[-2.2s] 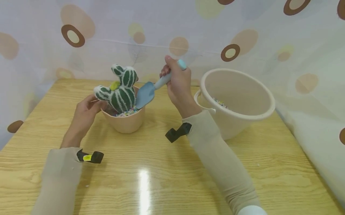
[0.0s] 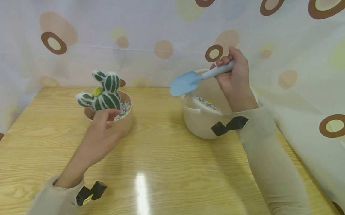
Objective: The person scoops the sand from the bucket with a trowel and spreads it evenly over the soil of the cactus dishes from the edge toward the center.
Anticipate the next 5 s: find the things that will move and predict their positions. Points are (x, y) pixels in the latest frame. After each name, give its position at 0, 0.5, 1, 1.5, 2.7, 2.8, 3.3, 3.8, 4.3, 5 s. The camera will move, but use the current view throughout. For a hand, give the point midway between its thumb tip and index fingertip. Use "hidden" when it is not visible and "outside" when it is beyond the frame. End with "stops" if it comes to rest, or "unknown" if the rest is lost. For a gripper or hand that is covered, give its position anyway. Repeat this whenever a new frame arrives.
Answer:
light blue trowel: (201, 77) (229, 75) (241, 81) (236, 85) (225, 101) (223, 101) (225, 101) (217, 100) (223, 92) (234, 87)
left hand: (129, 119) (161, 108) (181, 96) (190, 90) (199, 94) (199, 94) (199, 94) (199, 96) (197, 94) (195, 96)
right hand: (232, 55) (263, 54) (267, 60) (255, 64) (230, 80) (232, 78) (225, 83) (237, 77) (256, 79) (271, 77)

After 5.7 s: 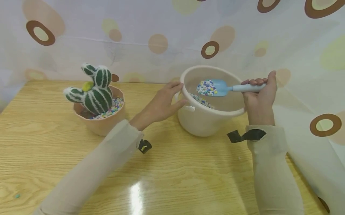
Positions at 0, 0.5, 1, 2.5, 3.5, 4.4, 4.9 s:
light blue trowel: (231, 88) (228, 86) (223, 90) (212, 96) (223, 84) (223, 83) (215, 81)
left hand: (188, 92) (186, 94) (186, 95) (192, 95) (186, 96) (175, 94) (162, 96)
right hand: (269, 77) (266, 76) (256, 74) (236, 75) (260, 74) (260, 75) (251, 72)

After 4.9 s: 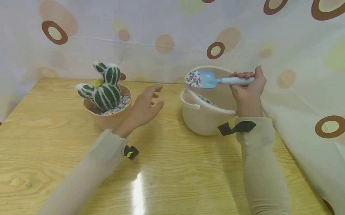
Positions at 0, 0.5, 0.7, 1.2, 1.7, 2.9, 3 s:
light blue trowel: (220, 81) (212, 77) (206, 77) (193, 74) (177, 74) (156, 81) (155, 81)
left hand: (168, 94) (158, 97) (154, 98) (148, 104) (133, 112) (98, 105) (98, 105)
right hand: (256, 72) (248, 68) (242, 67) (228, 62) (211, 61) (188, 67) (187, 67)

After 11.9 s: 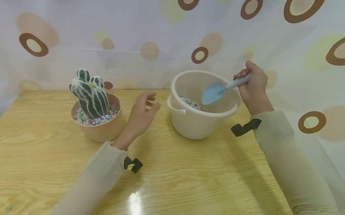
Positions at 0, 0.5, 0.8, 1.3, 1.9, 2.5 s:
light blue trowel: (227, 87) (223, 90) (213, 99) (207, 97) (213, 99) (200, 99)
left hand: (162, 99) (178, 90) (184, 92) stops
right hand: (248, 67) (228, 72) (212, 82) (211, 78) (213, 81) (217, 73)

